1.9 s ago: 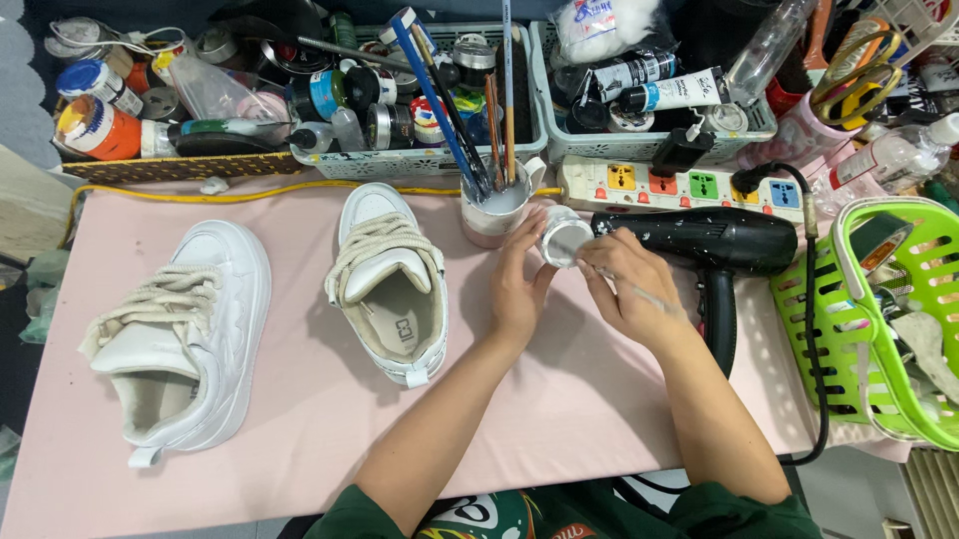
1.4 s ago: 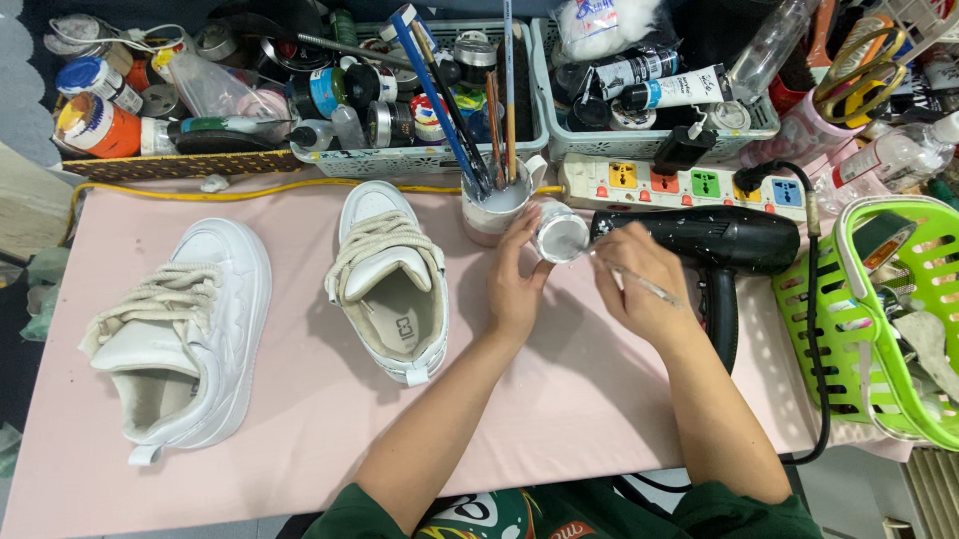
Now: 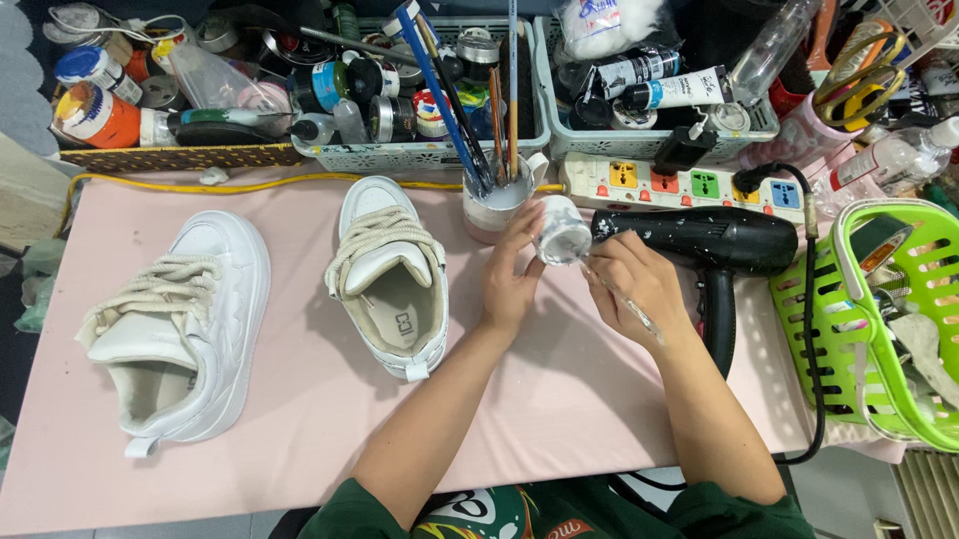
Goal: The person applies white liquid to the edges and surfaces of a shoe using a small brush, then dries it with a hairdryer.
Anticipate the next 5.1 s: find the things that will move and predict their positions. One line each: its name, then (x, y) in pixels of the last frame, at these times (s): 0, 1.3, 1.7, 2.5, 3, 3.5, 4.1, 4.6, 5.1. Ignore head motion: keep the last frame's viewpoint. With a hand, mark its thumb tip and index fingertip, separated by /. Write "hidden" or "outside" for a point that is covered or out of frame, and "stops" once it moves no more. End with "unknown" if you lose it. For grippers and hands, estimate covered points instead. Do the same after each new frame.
small white paint jar: (562, 235) (518, 287) (514, 261) stops
thin clear-handled paintbrush: (622, 298) (525, 256) (530, 229) hidden hidden hidden hidden hidden hidden
long black paintbrush: (451, 102) (451, 102) (451, 102) (464, 110) (551, 93) (654, 130) (609, 110) (638, 136) (502, 92)
left hand: (554, 252)/(542, 224) (529, 312)/(482, 245) (521, 303)/(469, 238) (497, 263)/(483, 225) stops
right hand: (587, 266)/(597, 262) (526, 264)/(525, 252) (514, 249)/(518, 242) (476, 150)/(481, 127) (523, 120)/(536, 118) (601, 150)/(608, 158) (566, 133)/(570, 132) (592, 161)/(599, 166) (521, 157)/(534, 118)

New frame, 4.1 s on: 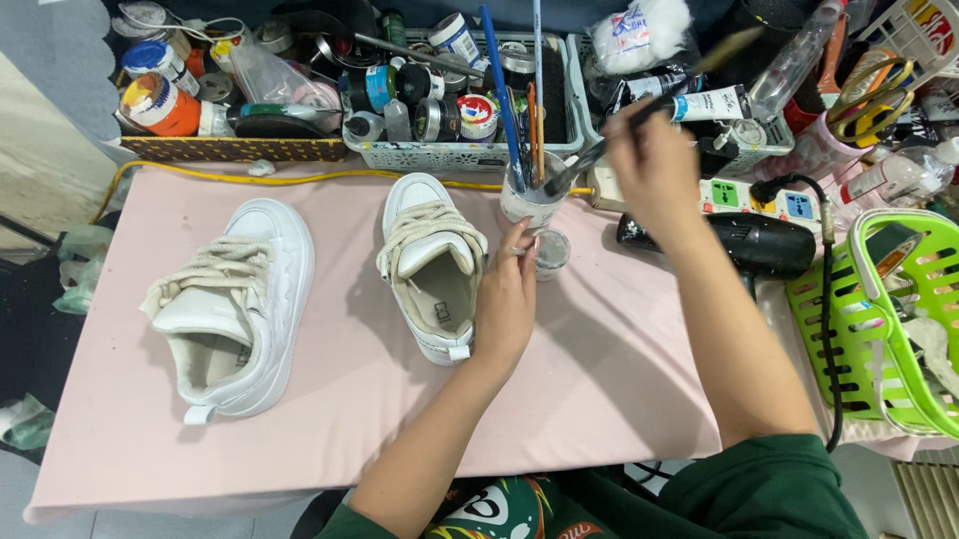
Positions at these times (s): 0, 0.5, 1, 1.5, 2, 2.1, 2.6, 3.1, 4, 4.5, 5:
thin clear-handled paintbrush: hidden hidden hidden (599, 228) (608, 249) (608, 251) (616, 274) (620, 277) (614, 286) (606, 293) (612, 283)
long black paintbrush: (650, 111) (678, 133) (549, 92) stops
left hand: (534, 251)/(521, 219) (535, 252)/(522, 221) (536, 252)/(523, 217) (585, 284)/(534, 233) (569, 279)/(530, 232) (572, 273)/(539, 228) (560, 277)/(548, 227) (557, 276)/(547, 228) (557, 277)/(545, 228) stops
right hand: (612, 128)/(614, 128) (639, 152)/(644, 157) (568, 149)/(581, 115) (592, 233)/(596, 221) (606, 243)/(601, 250) (599, 258)/(601, 252) (601, 271)/(609, 258) (601, 272)/(611, 262) (592, 284)/(606, 278) (585, 296)/(594, 283) (597, 277)/(612, 276)

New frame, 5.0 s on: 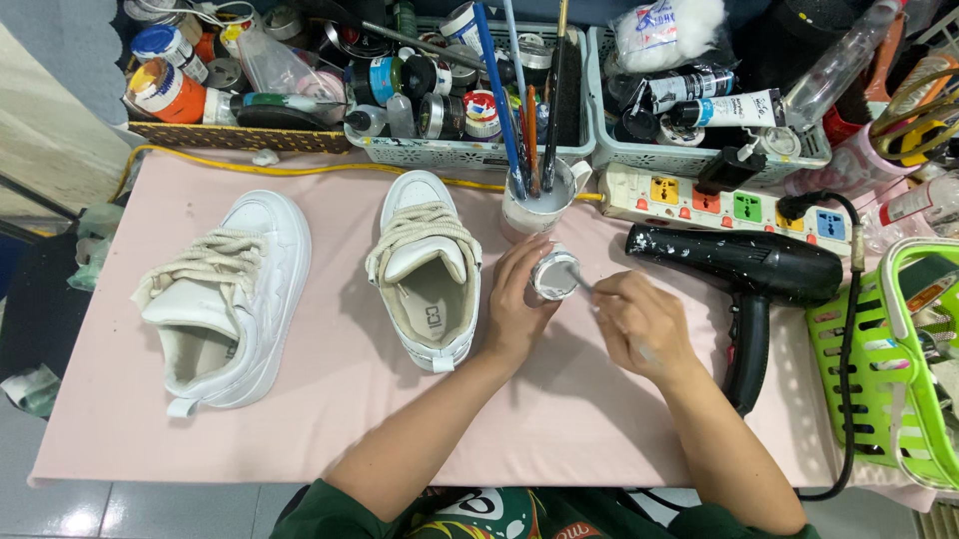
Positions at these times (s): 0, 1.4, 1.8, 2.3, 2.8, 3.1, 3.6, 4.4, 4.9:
thin clear-handled paintbrush: (608, 310) (610, 314) (608, 318) (599, 325) (601, 319) (610, 307) (667, 274) (657, 275) (653, 270)
right hand: (593, 302)/(607, 303) (588, 300)/(603, 302) (587, 305)/(598, 304) (576, 315)/(587, 309) (578, 310)/(590, 309) (594, 298)/(605, 299) (690, 259)/(688, 273) (660, 261)/(660, 270) (652, 254)/(658, 269)

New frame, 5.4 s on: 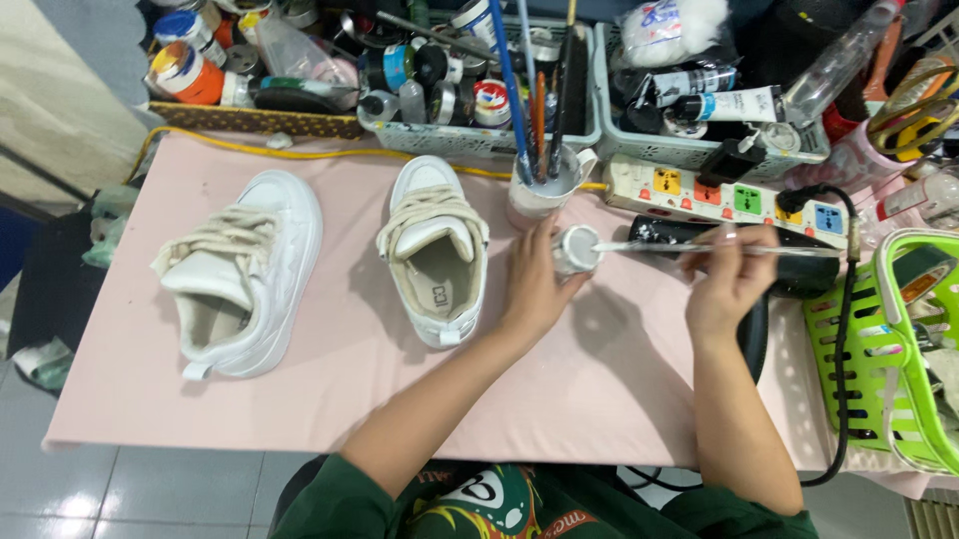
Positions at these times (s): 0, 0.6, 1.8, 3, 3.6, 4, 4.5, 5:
thin clear-handled paintbrush: (716, 249) (756, 287) (501, 317) (505, 317) (520, 319) (491, 323) (490, 318) (500, 318)
left hand: (589, 277)/(554, 212) (519, 391)/(538, 357) (392, 273)/(393, 226) (404, 212)/(405, 202) (418, 212)/(411, 199) stops
right hand: (728, 232)/(728, 243) (772, 282)/(778, 291) (489, 306)/(496, 307) (491, 309)/(499, 308) (502, 300)/(512, 301) (471, 311)/(481, 307) (464, 302)/(471, 295) (478, 294)/(485, 292)

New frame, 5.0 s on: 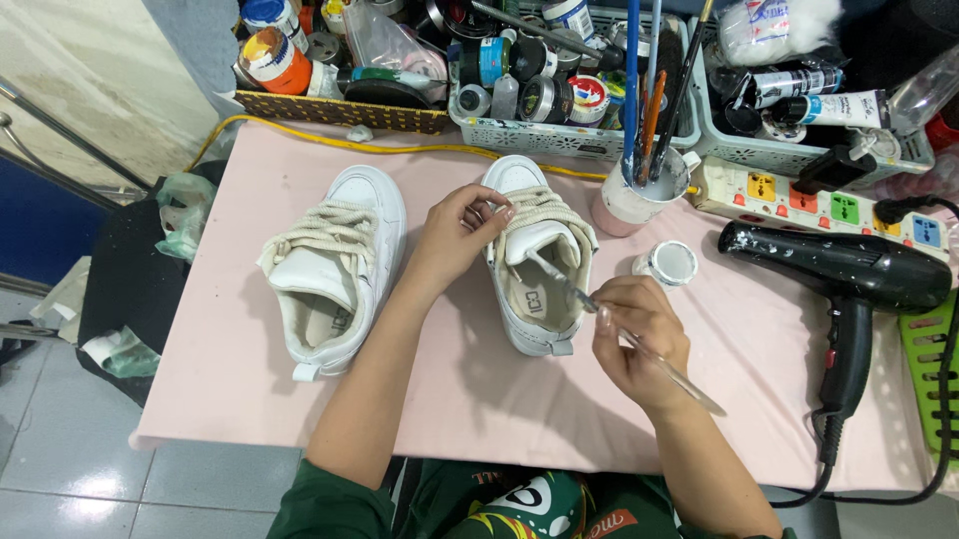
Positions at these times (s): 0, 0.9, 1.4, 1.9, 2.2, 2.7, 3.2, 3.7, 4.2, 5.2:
thin clear-handled paintbrush: (625, 332) (619, 332) (622, 336) (642, 324) (663, 320) (629, 324) (647, 329) (641, 337) (630, 343) (634, 335)
right hand: (596, 306)/(613, 306) (593, 315)/(610, 315) (594, 312)/(617, 322) (616, 300)/(635, 305) (629, 284)/(648, 286) (601, 302)/(621, 302) (618, 301)/(638, 303) (614, 314)/(637, 320) (607, 331)/(625, 327) (605, 311)/(625, 313)

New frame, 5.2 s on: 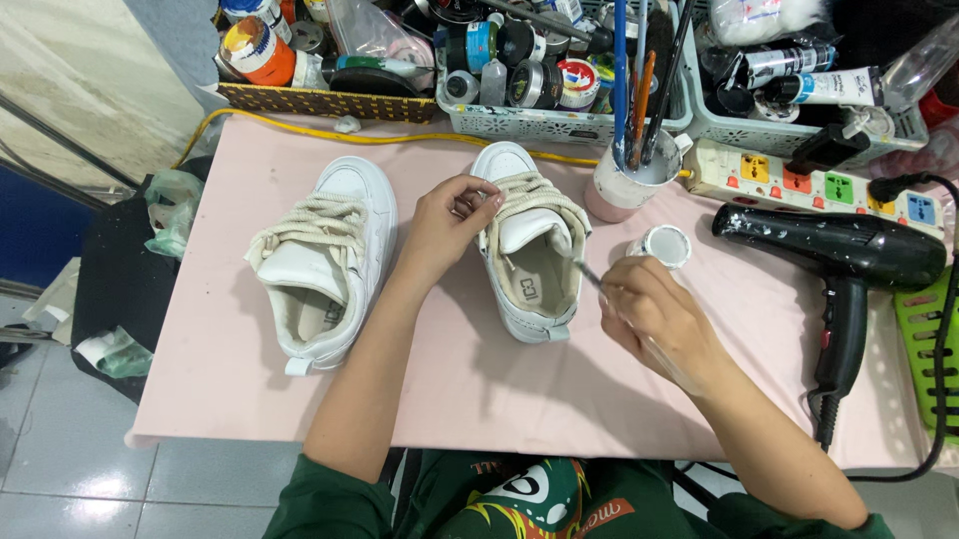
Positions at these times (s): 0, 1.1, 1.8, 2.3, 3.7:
thin clear-handled paintbrush: (628, 319) (633, 326) (638, 323) (630, 314) (863, 306)
white sneaker: (532, 241) (531, 242) (530, 241) (530, 243) (559, 245)
left hand: (500, 203)/(495, 196) (499, 203)/(496, 196) (499, 201)/(495, 195) (498, 202)/(495, 196) (630, 344)/(529, 288)
right hand: (599, 296)/(618, 297) (608, 314)/(627, 315) (614, 313)/(632, 303) (602, 299)/(618, 292) (852, 281)/(860, 298)

